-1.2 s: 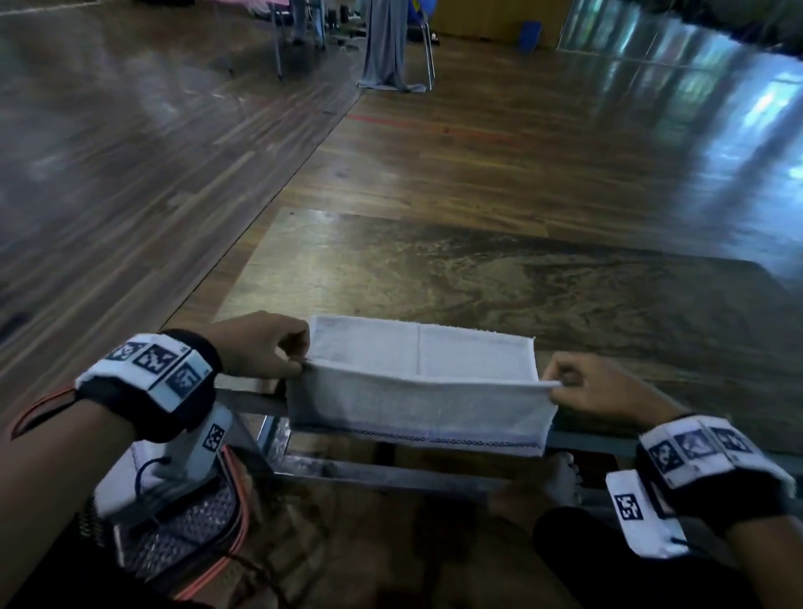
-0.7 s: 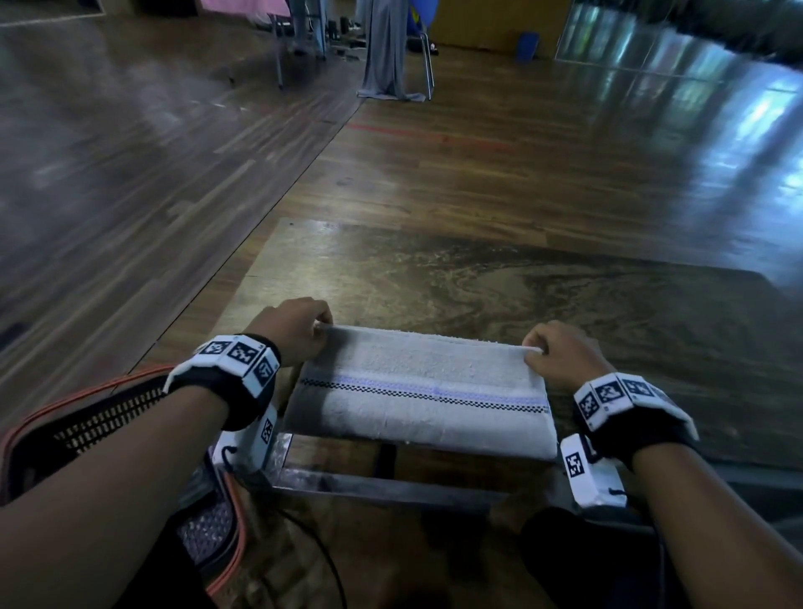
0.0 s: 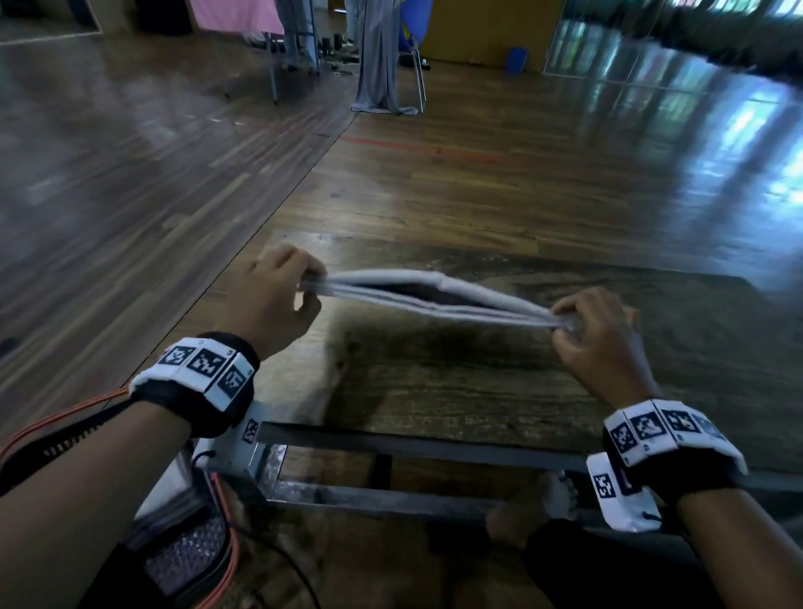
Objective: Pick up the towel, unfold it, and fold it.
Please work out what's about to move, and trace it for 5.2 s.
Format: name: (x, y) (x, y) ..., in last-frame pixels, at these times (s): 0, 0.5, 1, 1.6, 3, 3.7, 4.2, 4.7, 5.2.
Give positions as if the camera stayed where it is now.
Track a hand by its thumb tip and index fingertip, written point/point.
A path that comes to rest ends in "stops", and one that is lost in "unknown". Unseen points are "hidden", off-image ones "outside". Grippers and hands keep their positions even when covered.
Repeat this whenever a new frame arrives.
white towel with checkered and lavender stripe: (435, 298) (425, 357) (425, 358) (423, 360) (433, 363) (359, 339) (355, 347) (370, 352) (402, 406)
left hand: (313, 293)/(321, 274) (315, 382)/(325, 377) (311, 386)/(318, 378) (386, 375)/(382, 362) (321, 393)/(295, 400) (324, 351)/(315, 334) (379, 409)/(379, 386) (336, 354)/(349, 327) (374, 374)/(344, 391)
right hand: (556, 329)/(553, 311) (541, 400)/(531, 389) (541, 399)/(533, 385) (474, 374)/(474, 371) (335, 315)/(334, 299) (391, 272)/(382, 267) (421, 331)/(416, 330) (377, 389)/(367, 377) (454, 371)/(448, 365)

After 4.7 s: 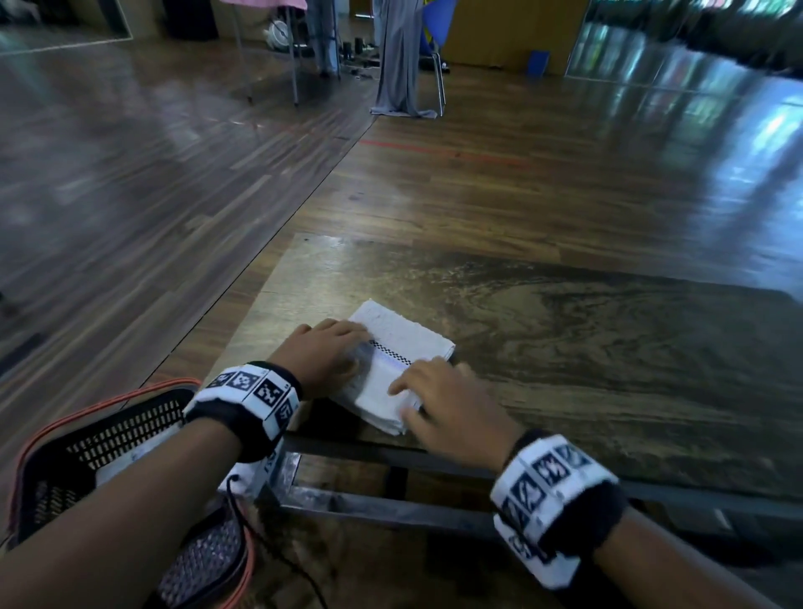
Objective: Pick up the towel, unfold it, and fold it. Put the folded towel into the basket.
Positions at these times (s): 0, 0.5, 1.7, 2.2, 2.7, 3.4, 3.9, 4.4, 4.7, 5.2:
white towel with checkered and lavender stripe: (393, 362) (425, 419) (438, 409) (431, 409) (433, 407) (396, 535) (19, 576) (90, 550) (140, 528) (152, 475)
left hand: (358, 362)/(371, 334) (397, 385)/(366, 402) (420, 373)/(418, 362) (379, 363)/(368, 360) (396, 380)/(377, 389) (316, 556)/(338, 513) outside outside (71, 551)/(84, 551) (98, 499)/(94, 495)
right hand: (401, 401)/(390, 388) (480, 384)/(473, 377) (455, 381)/(464, 365) (482, 389)/(499, 369) (473, 392)/(494, 408) (475, 548)/(463, 488) (171, 537)/(155, 494) (145, 504)/(127, 512) (178, 496)/(179, 503) (173, 447)/(176, 441)

